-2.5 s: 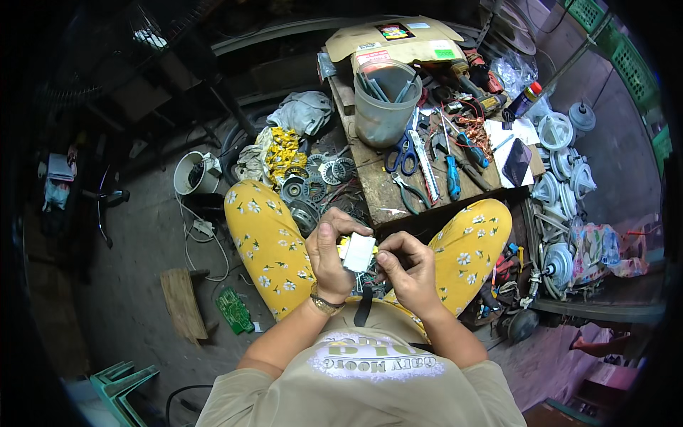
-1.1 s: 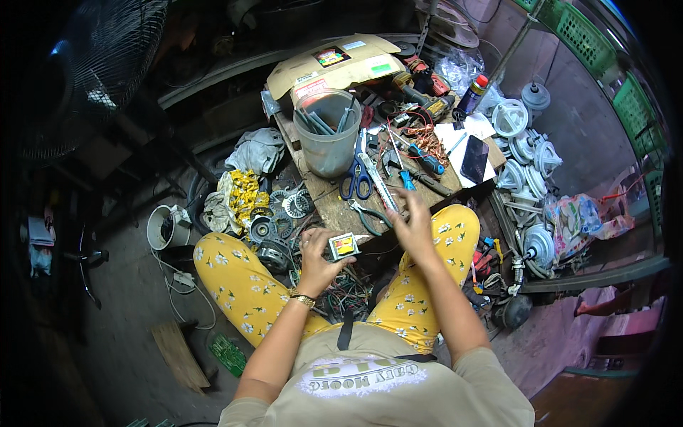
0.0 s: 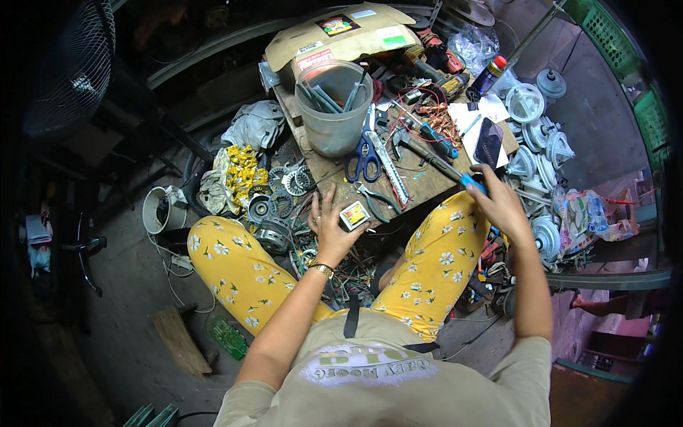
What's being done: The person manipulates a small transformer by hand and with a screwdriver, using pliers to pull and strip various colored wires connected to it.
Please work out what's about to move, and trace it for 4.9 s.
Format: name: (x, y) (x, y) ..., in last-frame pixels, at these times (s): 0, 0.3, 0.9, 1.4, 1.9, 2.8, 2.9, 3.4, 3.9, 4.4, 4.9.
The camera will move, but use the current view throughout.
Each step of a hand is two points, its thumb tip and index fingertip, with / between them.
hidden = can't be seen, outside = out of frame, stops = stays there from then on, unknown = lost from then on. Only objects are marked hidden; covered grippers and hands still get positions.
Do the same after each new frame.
small transformer with yellow label: (354, 216) (361, 215) (364, 219) (362, 215) (354, 210) (345, 202) (347, 200) (339, 200) stops
blue-handled screwdriver: (457, 175) (425, 228) (418, 215) (453, 159) (415, 156) stops
left hand: (366, 227)/(354, 205) (372, 226)/(360, 204) (374, 228)/(360, 206) (372, 225)/(361, 203) (355, 224)/(338, 183) (348, 214)/(340, 195) (353, 213)/(345, 192) (344, 213)/(331, 192) stops
right hand: (472, 189)/(477, 171) (457, 245)/(445, 223) (449, 229)/(434, 209) (472, 174)/(472, 155) (511, 218)/(513, 208) (502, 300)/(501, 299) (483, 310)/(482, 309) (471, 300)/(482, 297) (474, 291)/(481, 293) (478, 294)/(485, 287) (465, 300)/(469, 294)

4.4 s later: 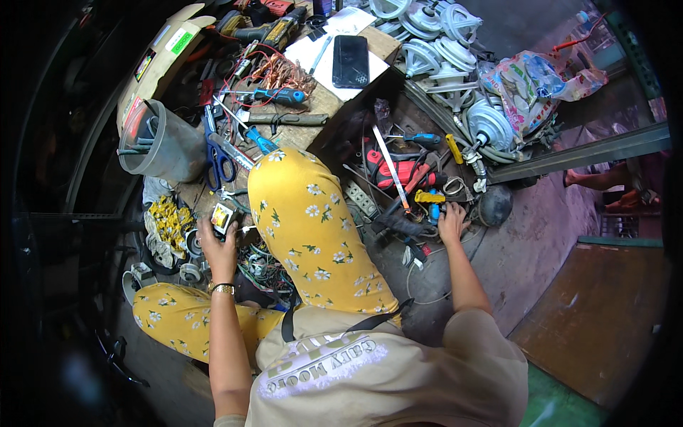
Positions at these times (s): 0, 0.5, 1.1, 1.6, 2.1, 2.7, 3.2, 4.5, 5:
small transformer with yellow label: (222, 217) (222, 217) (226, 215) (232, 213) (232, 212) (232, 214) (236, 210) stops
long screwdriver with black and yellow handle: hidden hidden hidden hidden (436, 214) (460, 212) outside (117, 238) (104, 237)
left hand: (232, 224)/(211, 214) (233, 224)/(212, 214) (236, 223)/(215, 213) (244, 223)/(220, 210) (247, 219)/(223, 209) (247, 217)/(221, 208) (252, 216)/(225, 205) (253, 219)/(229, 204) (255, 217)/(230, 203)
right hand: (441, 215)/(447, 204) (429, 229)/(430, 220) (432, 230)/(437, 218) (444, 226)/(438, 211) (444, 225)/(442, 214) (482, 231)/(486, 214) unknown

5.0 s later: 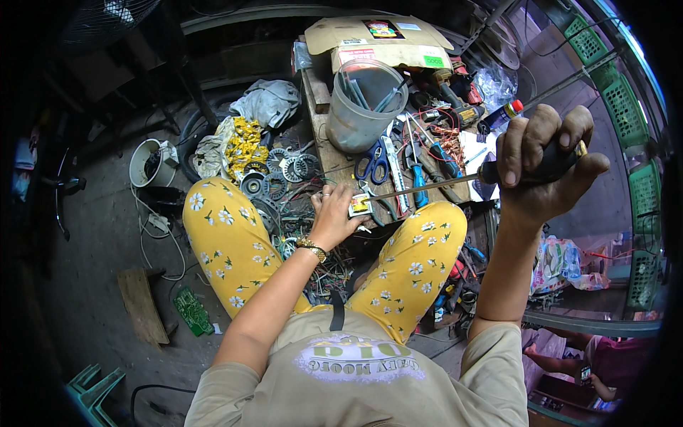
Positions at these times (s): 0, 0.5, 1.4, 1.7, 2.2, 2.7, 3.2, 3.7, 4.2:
long screwdriver with black and yellow handle: (475, 177) (478, 169) (485, 174) (475, 177) (475, 183) (474, 276) (478, 240) (479, 193) (466, 162)
right hand: (614, 171)/(564, 140) (590, 142)/(554, 130) (566, 134)/(554, 130) (564, 135)/(548, 141) (573, 165)/(550, 164) (561, 321)/(539, 310) (584, 271)/(553, 262) (597, 176)/(558, 177) (582, 113)/(537, 121)

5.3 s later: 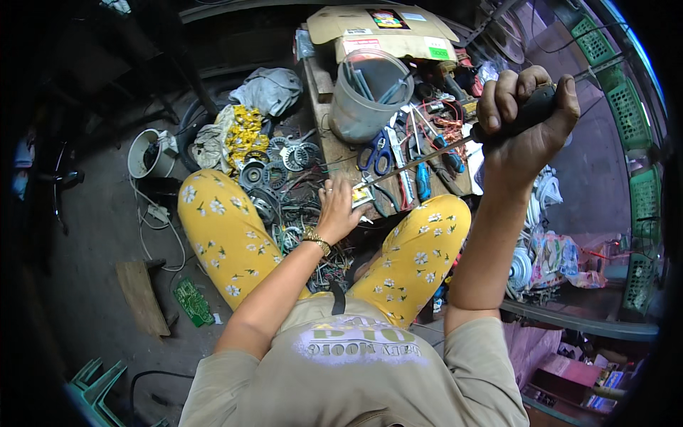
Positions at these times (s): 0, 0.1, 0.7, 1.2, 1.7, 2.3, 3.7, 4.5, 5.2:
small transformer with yellow label: (361, 194) (359, 187) (357, 185) (359, 192) (354, 195) (351, 201) (295, 230) (357, 197) (323, 181)
long screwdriver with black and yellow handle: (461, 143) (453, 121) (461, 232) (516, 258) (486, 235) (504, 232) (369, 167) (510, 201) (462, 223)
left hand: (368, 199)/(350, 174) (369, 199)/(352, 170) (363, 197)/(346, 176) (364, 206)/(352, 181) (360, 208)/(350, 183) (363, 207)/(348, 187) (321, 229)/(281, 209) (361, 209)/(352, 186) (297, 173)/(332, 165)
right hand: (567, 65)/(520, 76) (579, 43)/(521, 52) (565, 305)/(531, 269) (589, 340)/(571, 318) (588, 278)/(557, 264) (536, 314)/(555, 290) (354, 168)/(365, 157) (629, 208)/(606, 211) (538, 250)/(526, 247)

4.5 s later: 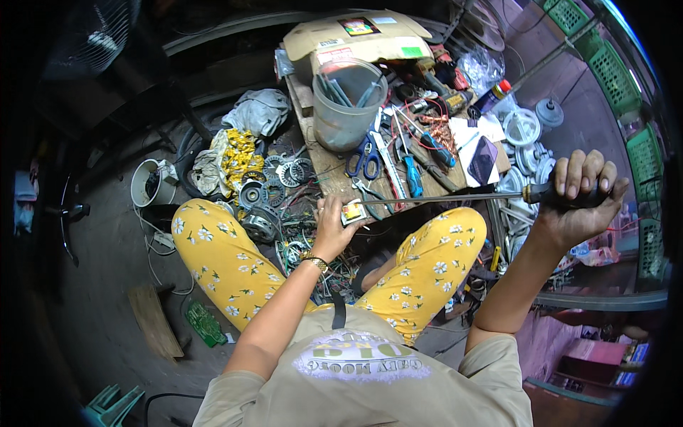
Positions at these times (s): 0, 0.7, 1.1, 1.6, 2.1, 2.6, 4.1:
small transformer with yellow label: (353, 211) (314, 198) (337, 201) (344, 206) (341, 206) (346, 211) (347, 205)
long screwdriver with black and yellow handle: (499, 195) (464, 225) (445, 213) (450, 216) (450, 246) (447, 248) (443, 240)
left hand: (359, 223)/(348, 201) (289, 193)/(322, 182) (348, 216)/(325, 170) (350, 218)/(341, 185) (354, 221)/(345, 195) (358, 222)/(347, 200) (359, 215)/(341, 198)
right hand: (628, 180)/(603, 188) (544, 243)/(532, 242) (506, 235)/(502, 237) (492, 248)/(498, 234) (495, 287)/(490, 261) (504, 287)/(495, 267) (500, 280)/(493, 260)

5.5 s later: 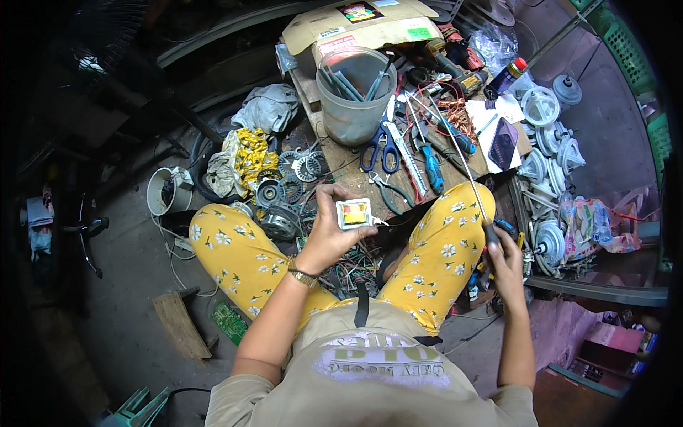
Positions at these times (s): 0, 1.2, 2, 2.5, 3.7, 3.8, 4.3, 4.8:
small transformer with yellow label: (354, 213) (295, 241) (298, 272) (302, 274) (308, 261) (307, 262) (303, 252) (312, 263)
long screwdriver with black and yellow handle: (476, 192) (420, 151) stops
pliers with dark green handles: (391, 191) (391, 184) (344, 263) (344, 265) (351, 266) (351, 267) (396, 253) (371, 254)
left hand: (374, 230)/(343, 194) (248, 225)/(284, 216) (246, 262)/(269, 249) (256, 251)/(280, 253) (271, 242)/(285, 244) (273, 242)/(287, 245) (275, 224)/(290, 230) (270, 236)/(285, 243)
right hand: (489, 242)/(489, 229) (386, 198)/(396, 196) (369, 275)/(367, 261) (371, 285)/(369, 268) (366, 282)/(357, 288) (363, 287)/(357, 291) (399, 273)/(391, 262) (363, 275)/(369, 253)

